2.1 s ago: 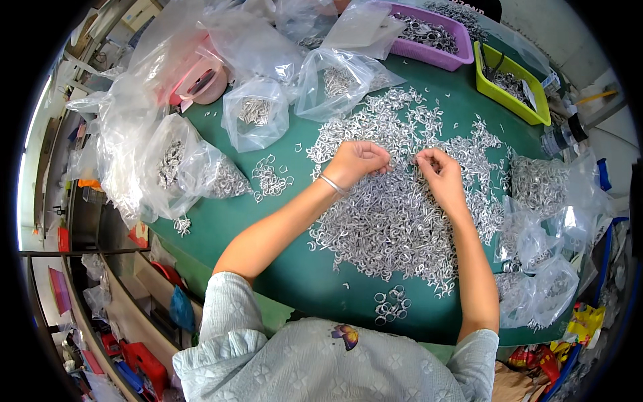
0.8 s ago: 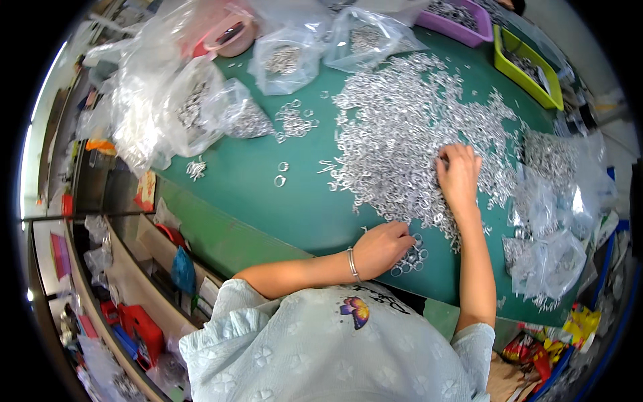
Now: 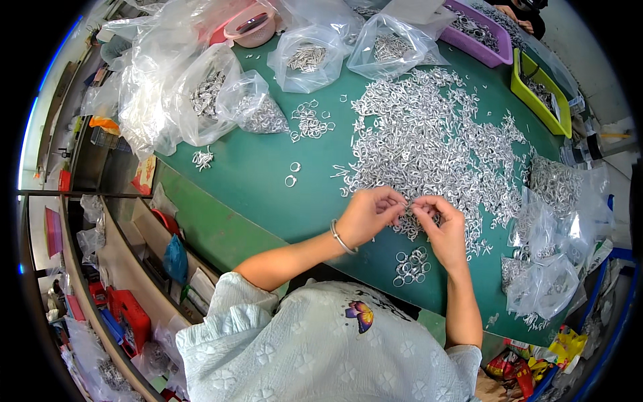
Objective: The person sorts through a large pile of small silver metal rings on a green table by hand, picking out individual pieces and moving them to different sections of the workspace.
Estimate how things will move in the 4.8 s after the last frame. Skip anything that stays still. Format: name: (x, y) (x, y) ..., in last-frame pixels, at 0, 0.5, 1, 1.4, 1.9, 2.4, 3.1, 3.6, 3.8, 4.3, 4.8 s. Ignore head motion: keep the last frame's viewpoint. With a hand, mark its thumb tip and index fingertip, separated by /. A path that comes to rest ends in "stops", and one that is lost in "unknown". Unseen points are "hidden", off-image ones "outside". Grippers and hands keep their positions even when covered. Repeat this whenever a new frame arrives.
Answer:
bunch of large silver rings: (411, 267) (411, 267) (411, 267) (397, 267) (366, 289) (340, 288) (394, 266) hidden hidden hidden (458, 179)
left hand: (401, 208)/(404, 205) (309, 114)/(304, 102) (376, 295)/(381, 295) (375, 263)/(398, 291) (379, 270)/(387, 284) (358, 271)/(358, 290) (401, 242)/(410, 254) (450, 221)/(451, 229) (484, 155)/(482, 149) (487, 132)/(485, 136) (472, 165)/(472, 178)
right hand: (415, 211)/(417, 202) (455, 215)/(458, 206) (403, 283)/(416, 252) (386, 287)/(390, 262) (366, 314)/(362, 304) (421, 273)/(423, 264) (412, 272)/(421, 255) (502, 183)/(504, 175) (508, 157)/(512, 150) (509, 176)/(505, 166) (496, 172)/(494, 163)

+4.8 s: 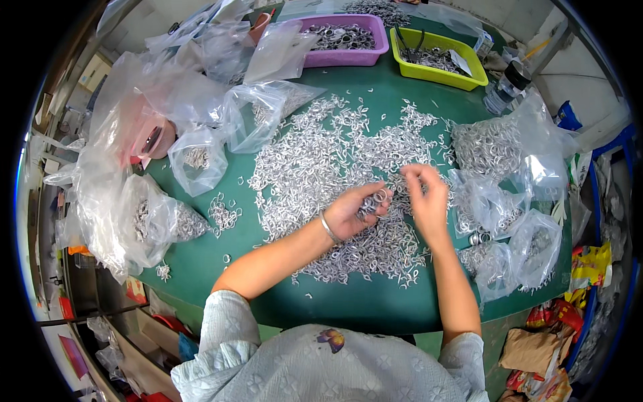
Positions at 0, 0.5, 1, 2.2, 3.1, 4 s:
bunch of large silver rings: (372, 204) hidden hidden hidden (331, 250) (312, 267)
left hand: (381, 182)/(386, 195) (364, 148)/(363, 138) (364, 165)/(368, 162) (365, 163)/(369, 175) (344, 223)/(351, 233) (318, 241)/(327, 251)
right hand: (409, 176)/(404, 168) (389, 179)/(390, 174) (389, 161)/(389, 147) (427, 171)/(428, 164) (401, 229)/(409, 204) (343, 250)/(337, 238)

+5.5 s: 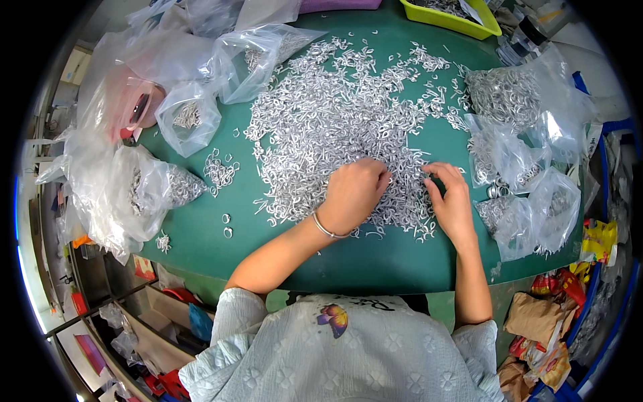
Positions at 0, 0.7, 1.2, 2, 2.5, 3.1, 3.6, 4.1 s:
bunch of large silver rings: hidden (349, 219) (347, 193) (349, 207) (357, 248) (393, 247) (421, 245) (444, 238)
left hand: (386, 176)/(384, 167) (360, 195)/(365, 210) (366, 189)/(373, 180) (363, 191)/(378, 191) (373, 231)/(384, 232) (415, 245)/(424, 229) (368, 222)/(367, 194) (364, 227)/(380, 210)
right hand: (429, 180)/(428, 169) (400, 242)/(398, 215) (393, 168)/(396, 159) (431, 195)/(434, 186) (443, 213)/(445, 203) (412, 221)/(387, 205) (427, 218)/(420, 221) (451, 213)/(445, 215)

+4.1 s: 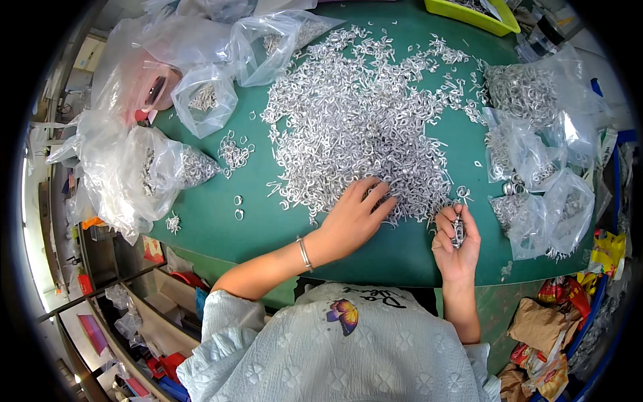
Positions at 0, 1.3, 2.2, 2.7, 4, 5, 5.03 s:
left hand: (378, 216)/(395, 198) (393, 174)/(407, 154) (346, 210)/(366, 191) (353, 193)/(364, 177) (350, 252)/(353, 236) (366, 248)/(370, 239) (367, 250)/(371, 240)
right hand: (466, 206)/(460, 208) (466, 208)/(460, 207) (464, 208)/(458, 207) (453, 207)/(446, 210) (390, 238)/(388, 223) (413, 244)/(414, 237) (411, 245)/(412, 237)

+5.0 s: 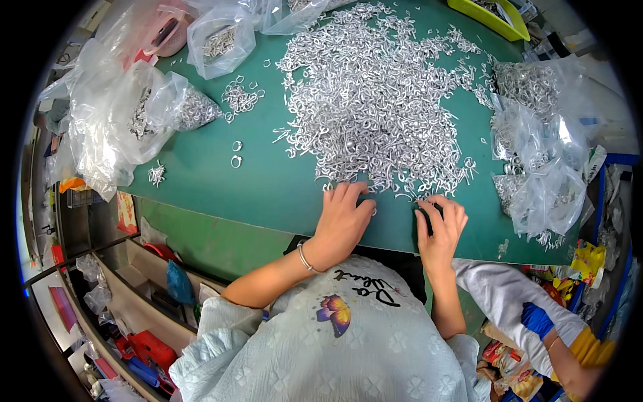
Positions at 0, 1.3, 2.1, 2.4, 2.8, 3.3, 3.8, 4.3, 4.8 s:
left hand: (371, 213)/(377, 202) (235, 114)/(234, 104) (240, 107)/(232, 106) (208, 123)/(207, 121) (166, 166)/(157, 161) (378, 186)/(389, 167) (350, 192)/(365, 175) (379, 218)/(395, 203) (380, 211)/(392, 195)
right hand: (416, 211)/(419, 201) (428, 208)/(429, 199) (440, 209)/(438, 202) (442, 212)/(440, 204) (434, 215)/(440, 203) (423, 199)/(430, 181) (396, 209)/(398, 182) (409, 223)/(410, 205) (426, 204)/(434, 189)

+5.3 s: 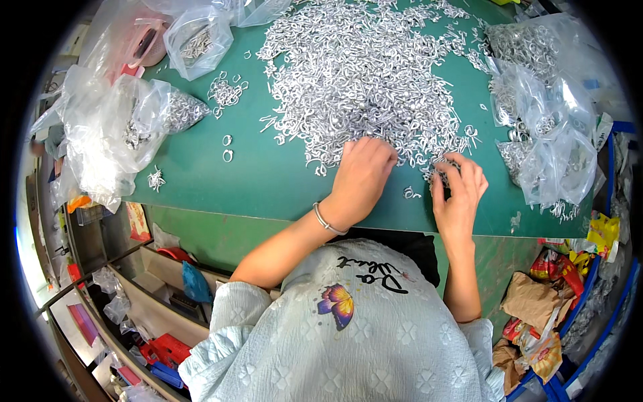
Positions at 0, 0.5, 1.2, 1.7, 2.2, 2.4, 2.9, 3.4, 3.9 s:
left hand: (389, 162)/(394, 153) (340, 172)/(343, 166) (374, 199)/(378, 191) (404, 191)/(410, 177) (424, 187)/(427, 177) (420, 178)/(420, 173) (402, 179)/(415, 173) (422, 179)/(428, 173) (416, 178)/(424, 171)
right hand: (433, 177)/(437, 166) (415, 196)/(417, 189) (426, 187)/(430, 177) (440, 174)/(443, 171) (457, 182)/(462, 175) (459, 183)/(464, 175) (454, 159)/(458, 157) (480, 157)/(476, 143) (475, 140)/(474, 141)

